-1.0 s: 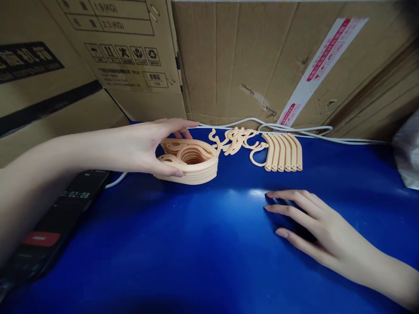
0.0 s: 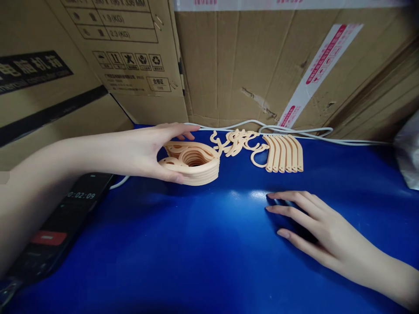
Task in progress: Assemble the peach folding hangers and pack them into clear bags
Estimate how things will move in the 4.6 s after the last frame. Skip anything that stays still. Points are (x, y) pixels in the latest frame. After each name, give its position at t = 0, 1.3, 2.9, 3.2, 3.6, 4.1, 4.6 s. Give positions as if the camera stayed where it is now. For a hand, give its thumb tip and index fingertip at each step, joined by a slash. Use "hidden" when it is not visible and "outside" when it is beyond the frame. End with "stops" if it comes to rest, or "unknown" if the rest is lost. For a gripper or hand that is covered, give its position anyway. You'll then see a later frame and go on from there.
left hand: (184, 175)/(197, 130) (167, 143)/(169, 144) unknown
right hand: (282, 230)/(269, 212) (282, 230)/(267, 213) (282, 230)/(268, 212) (282, 230)/(268, 212) (282, 230)/(267, 211) (301, 182)/(297, 155) (300, 161)/(289, 152)

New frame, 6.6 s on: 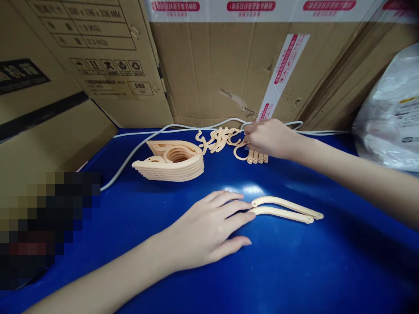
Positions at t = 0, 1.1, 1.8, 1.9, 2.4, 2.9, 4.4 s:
peach hanger hook: (238, 149) (264, 144) (257, 178) (257, 177) (262, 172) (260, 174) (265, 177)
peach curved hanger arm: (282, 213) (234, 229) (207, 209) (213, 205) (206, 200) (219, 200) (212, 198)
left hand: (251, 242)/(256, 218) (230, 189)/(236, 185) (228, 181)/(236, 186) (228, 181)/(236, 192) (226, 203)/(234, 198) (234, 208)/(248, 196) (232, 209)/(244, 197)
right hand: (248, 140)/(253, 144) (255, 165)/(259, 168) (250, 188)/(246, 192) (251, 191)/(244, 190) (256, 185)/(255, 182) (258, 185)/(250, 158) (259, 191)/(255, 164)

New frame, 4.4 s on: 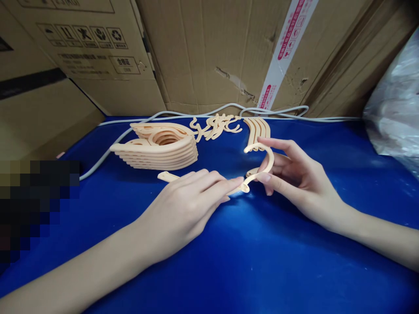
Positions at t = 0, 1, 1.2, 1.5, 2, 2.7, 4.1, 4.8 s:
peach hanger hook: (267, 160) (232, 167) (230, 164) (232, 162) (230, 164) (227, 166) (235, 173) (233, 169)
peach curved hanger arm: (203, 186) (196, 229) (197, 227) (197, 227) (191, 230) (188, 239) (187, 237) (191, 233)
peach curved hanger arm: hidden (247, 187) (249, 191) (258, 207) (248, 202) (246, 204) stops
left hand: (227, 199)/(242, 185) (237, 197)/(234, 198) (236, 195)/(234, 195) (235, 191)/(236, 192) (234, 186)/(237, 189) (243, 195)/(228, 195) (236, 197)/(236, 201) (244, 200)/(232, 200)
right hand: (259, 176)/(255, 144) (253, 187)/(249, 185) (256, 188)/(247, 189) (256, 200)/(250, 201) (248, 210)/(239, 198) (249, 211)/(241, 196) (251, 208)/(239, 194) (247, 214)/(240, 199)

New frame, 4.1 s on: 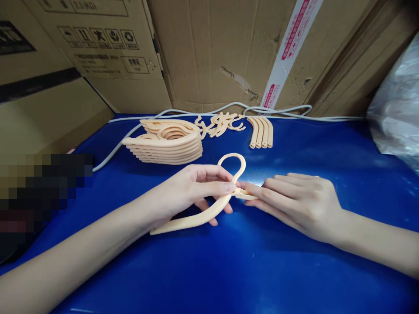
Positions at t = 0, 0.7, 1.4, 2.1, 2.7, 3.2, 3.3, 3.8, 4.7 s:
peach hanger hook: (239, 166) (238, 162) (240, 163) (235, 168) (250, 150) (248, 147) stops
peach curved hanger arm: (194, 221) (198, 217) (201, 215) (203, 196) (225, 184) (224, 186) (222, 186) (221, 188) (220, 189)
peach curved hanger arm: (247, 196) (247, 198) (248, 196) (259, 185) (262, 170) (287, 178) (287, 177) (287, 177) (296, 180)
left hand: (239, 187)/(240, 192) (247, 190)/(236, 191) (239, 188)/(242, 194) (231, 198)/(225, 198) (222, 187)/(228, 184) (222, 190)/(226, 187) (222, 189)/(227, 187) (229, 188)/(232, 174) (211, 151)/(210, 173)
right hand: (253, 199)/(242, 186) (250, 204)/(243, 191) (250, 204)/(245, 193) (249, 193)/(248, 182) (258, 173)/(256, 161) (242, 125)/(235, 126) (234, 118)/(226, 116) (218, 123)/(221, 125) (220, 196)/(218, 186)

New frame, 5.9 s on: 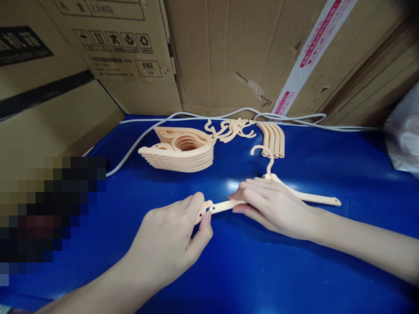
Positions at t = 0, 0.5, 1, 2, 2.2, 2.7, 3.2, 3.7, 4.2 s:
peach hanger hook: (268, 155) (268, 154) (272, 151) (265, 165) (272, 160) (276, 155) (280, 152) (270, 159) (275, 150)
peach curved hanger arm: (236, 202) (237, 202) (237, 202) (237, 203) (239, 191) (240, 198) (240, 200) stops
peach curved hanger arm: (305, 197) (303, 196) (303, 192) (303, 189) (312, 184) (306, 188) (307, 189) stops
small peach hanger end clip: (204, 209) (204, 209) (208, 210) (208, 209) (210, 220) (204, 202) (208, 208) (208, 213) (207, 208)
left hand: (204, 210)/(198, 224) (210, 213)/(200, 221) (210, 210)/(204, 222) (211, 208)/(198, 217) (219, 217)/(203, 229) (213, 206)/(195, 214) (217, 207)/(202, 217) (214, 210)/(201, 221) (213, 210)/(199, 221)
right hand: (234, 209)/(234, 204) (235, 208)/(236, 205) (235, 208)/(238, 205) (234, 209)/(236, 207) (235, 199)/(238, 198) (235, 205)/(237, 200) (237, 207)/(239, 203) (236, 209)/(238, 206) (236, 212)/(240, 209)

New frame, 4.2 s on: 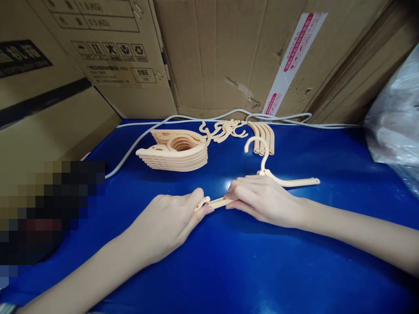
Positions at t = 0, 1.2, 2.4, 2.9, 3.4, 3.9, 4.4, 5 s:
peach hanger hook: (262, 147) (259, 161) (264, 158) (264, 157) (265, 159) (265, 161) (255, 155) (248, 159)
peach curved hanger arm: (232, 197) (232, 197) (233, 200) (231, 198) (231, 196) (231, 196) (225, 195) (217, 192)
peach curved hanger arm: (291, 183) (292, 183) (295, 183) (299, 188) (303, 189) (306, 191) (294, 184) (280, 186)
small peach hanger end clip: (202, 203) (204, 204) (203, 209) (200, 209) (198, 206) (192, 203) (190, 202) (179, 199)
left hand: (207, 204)/(195, 215) (210, 204)/(194, 208) (215, 204)/(197, 217) (211, 204)/(195, 217) (209, 201)/(195, 210) (202, 199)/(201, 199) (196, 203)/(202, 201) (184, 198)/(186, 197)
right hand: (228, 205)/(232, 203) (227, 203)/(233, 202) (229, 205)/(233, 204) (228, 206)/(232, 204) (228, 203)/(231, 201) (226, 203)/(235, 199) (221, 204)/(229, 196) (231, 131)/(228, 133)

